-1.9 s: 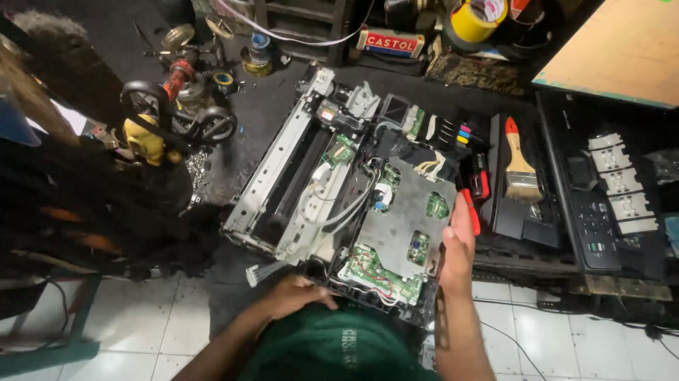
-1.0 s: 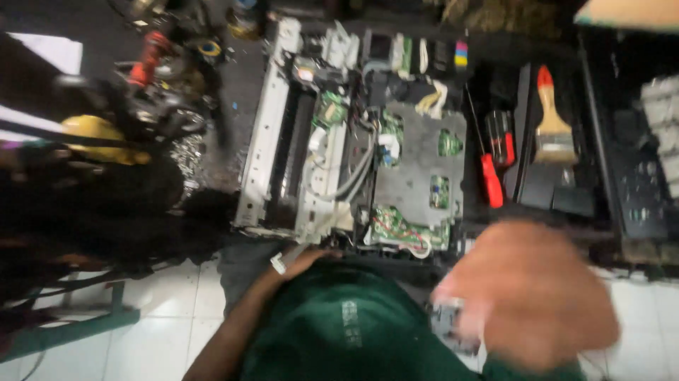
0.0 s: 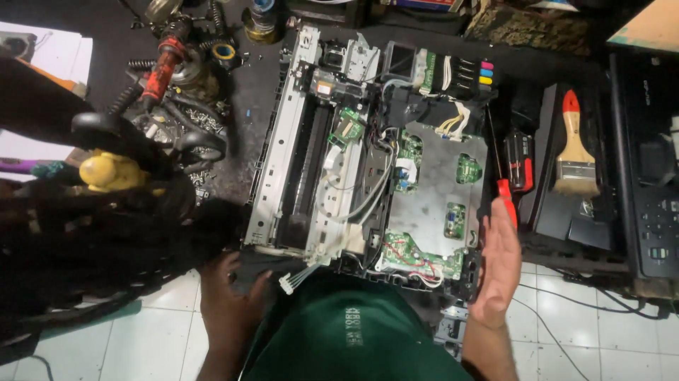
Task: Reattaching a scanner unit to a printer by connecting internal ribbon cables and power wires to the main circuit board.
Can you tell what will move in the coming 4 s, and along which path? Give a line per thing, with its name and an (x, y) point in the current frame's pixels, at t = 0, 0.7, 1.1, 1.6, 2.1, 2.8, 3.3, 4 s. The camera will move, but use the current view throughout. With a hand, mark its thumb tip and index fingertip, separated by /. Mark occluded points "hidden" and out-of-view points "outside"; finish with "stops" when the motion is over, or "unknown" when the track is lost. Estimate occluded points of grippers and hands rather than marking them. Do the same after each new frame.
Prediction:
small green circuit board with ribbon cable: (348, 127) (348, 127) (348, 127) (352, 126) (351, 128) (518, 126) (485, 184) (473, 191)
left hand: (267, 275)/(236, 254) (283, 275)/(231, 238) (254, 300)/(238, 272) (251, 296)/(258, 268) (244, 294)/(252, 268) (247, 289)/(254, 263) stops
right hand: (503, 304)/(503, 220) (482, 304)/(489, 232) (519, 326)/(523, 252) (363, 158)/(338, 136) (345, 142)/(332, 143) (495, 130)/(503, 118) (484, 172)/(482, 172) (448, 192)/(462, 176)

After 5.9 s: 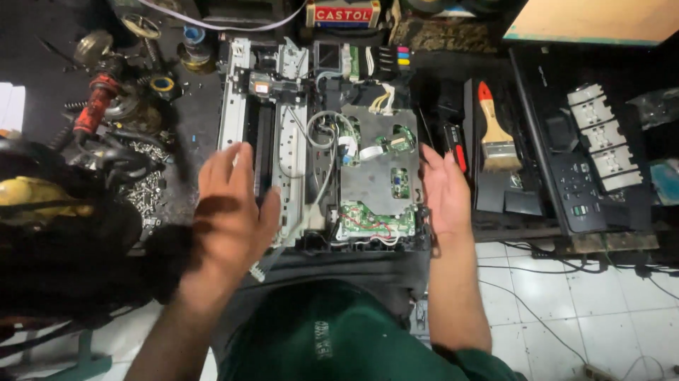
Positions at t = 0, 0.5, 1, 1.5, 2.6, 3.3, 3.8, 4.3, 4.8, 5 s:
opened printer chassis: (320, 148) (320, 152) (324, 177) (332, 177) (315, 173) (313, 173) (310, 175) (320, 174) stops
left hand: (276, 188)/(246, 147) (242, 151)/(219, 141) (246, 138)/(231, 151) (275, 89)/(255, 99) (304, 62)/(288, 58) (289, 315)/(289, 296) (235, 295)/(201, 269) (216, 297)/(222, 261) (211, 295)/(222, 254) (213, 293)/(215, 265)
right hand: (448, 155)/(411, 142) (445, 144)/(399, 138) (463, 189)/(424, 173) (458, 235)/(423, 203) (363, 288)/(366, 276) (374, 305)/(354, 255) (374, 309)/(357, 265) (397, 303)/(373, 276) (421, 248)/(448, 228) (435, 239)/(447, 215)

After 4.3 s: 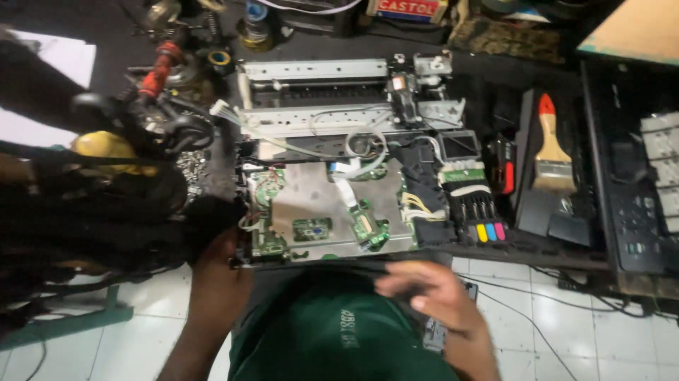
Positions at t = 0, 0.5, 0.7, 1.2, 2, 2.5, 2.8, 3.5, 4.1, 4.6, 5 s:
opened printer chassis: (355, 157) (357, 158) (357, 155) (345, 155) (350, 154) (344, 168) (345, 164) (350, 162) (345, 157) stops
red-handled long screwdriver: hidden hidden hidden (512, 209) (524, 206) (518, 208) (580, 162) (572, 154) stops
left hand: (240, 260)/(249, 227) (236, 256)/(251, 219) (237, 255)/(242, 229) (240, 258)/(246, 239) (239, 252)/(245, 224) (248, 265)/(244, 231) (238, 257)/(247, 226) (241, 258)/(245, 220) (245, 239)/(251, 237) (307, 123)/(309, 116) (308, 108)/(309, 112)
right hand: (416, 293)/(395, 264) (445, 247)/(477, 232) (461, 240)/(478, 217) (530, 254)/(518, 226) (508, 236)/(501, 222) (507, 242)/(502, 221) (570, 198)/(582, 185) (571, 181)/(588, 165) (487, 106)/(496, 72) (423, 95)/(442, 83) (458, 145)/(466, 136)

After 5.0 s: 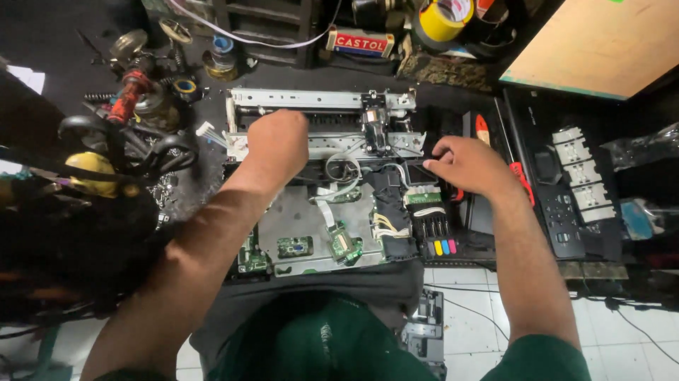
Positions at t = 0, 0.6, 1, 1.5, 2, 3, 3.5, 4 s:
black print head carriage with belt: (373, 124) (373, 124) (373, 124) (373, 124) (373, 124) (442, 68) (468, 208) (495, 356)
left hand: (291, 138)/(292, 141) (298, 143)/(297, 140) (300, 147)/(300, 152) (291, 143)/(290, 133) (281, 145)/(281, 142) (328, 183)/(336, 173) (225, 281)/(223, 261) (330, 125)/(318, 119)
right hand: (427, 166)/(432, 158) (444, 149)/(435, 143) (444, 145)/(441, 138) (429, 131)/(427, 124) (405, 123)/(416, 119) (432, 64)/(439, 34) unknown

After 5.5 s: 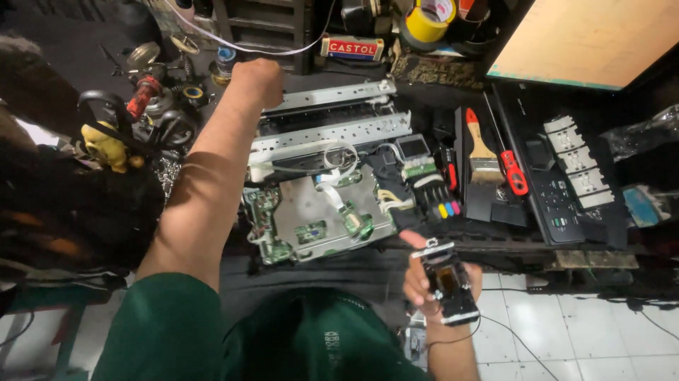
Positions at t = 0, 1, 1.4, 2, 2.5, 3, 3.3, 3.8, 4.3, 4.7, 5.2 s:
opened printer chassis: (329, 169) (323, 174) (332, 177) (326, 152) stops
black print head carriage with belt: (447, 284) (466, 210) (465, 193) (449, 146) (353, 163) (319, 158) (322, 162) (322, 157) (351, 153) (367, 104) (391, 89)
left hand: (270, 89)/(271, 82) (227, 118)/(224, 121) (240, 154)/(234, 156) (231, 155)/(225, 157) (278, 149)/(270, 111) (315, 199)/(300, 128) (310, 196)/(298, 135) (291, 171)/(305, 128) (310, 154)/(341, 113) (341, 109)/(321, 6) (343, 124)/(349, 127)
right hand: (461, 268)/(397, 229) (488, 197)/(419, 176) (486, 181)/(421, 157) (468, 136)/(407, 125) (352, 175)/(368, 72) (313, 174)/(297, 71) (326, 165)/(321, 83) (392, 104)/(379, 84) (369, 147)/(373, 151) (390, 111)/(389, 120) (403, 114)/(402, 117)

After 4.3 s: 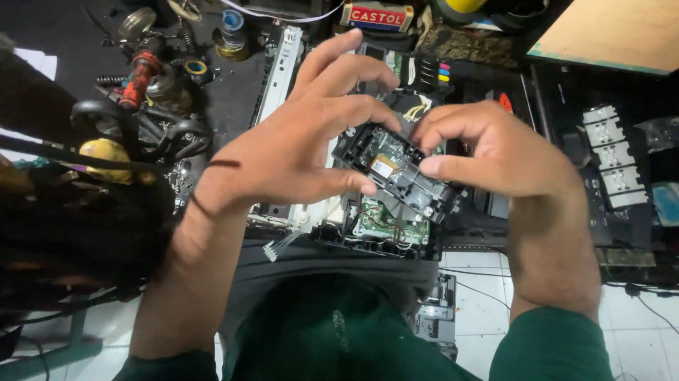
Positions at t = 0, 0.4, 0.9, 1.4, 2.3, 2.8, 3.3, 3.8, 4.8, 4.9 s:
black print head carriage with belt: (401, 176) (417, 107) (451, 93) (431, 121) (429, 116) (431, 128) (443, 129) (435, 136) (438, 142) (439, 144)
left hand: (372, 200)/(399, 133) (406, 137)/outside (398, 144)/(404, 147) (406, 155)/(393, 168) (382, 130)/(378, 135) (391, 152)/(399, 125) (370, 149)/(368, 156) (388, 181)/(386, 174) (408, 182)/(401, 144) (408, 180)/(393, 171)
right hand: (421, 167)/(424, 170) (448, 121)/(442, 130) (466, 129)/(462, 130) (439, 153)/(413, 125) (400, 165)/(415, 166) (424, 158)/(419, 159) (439, 161)/(429, 143) (425, 170)/(416, 156) stops

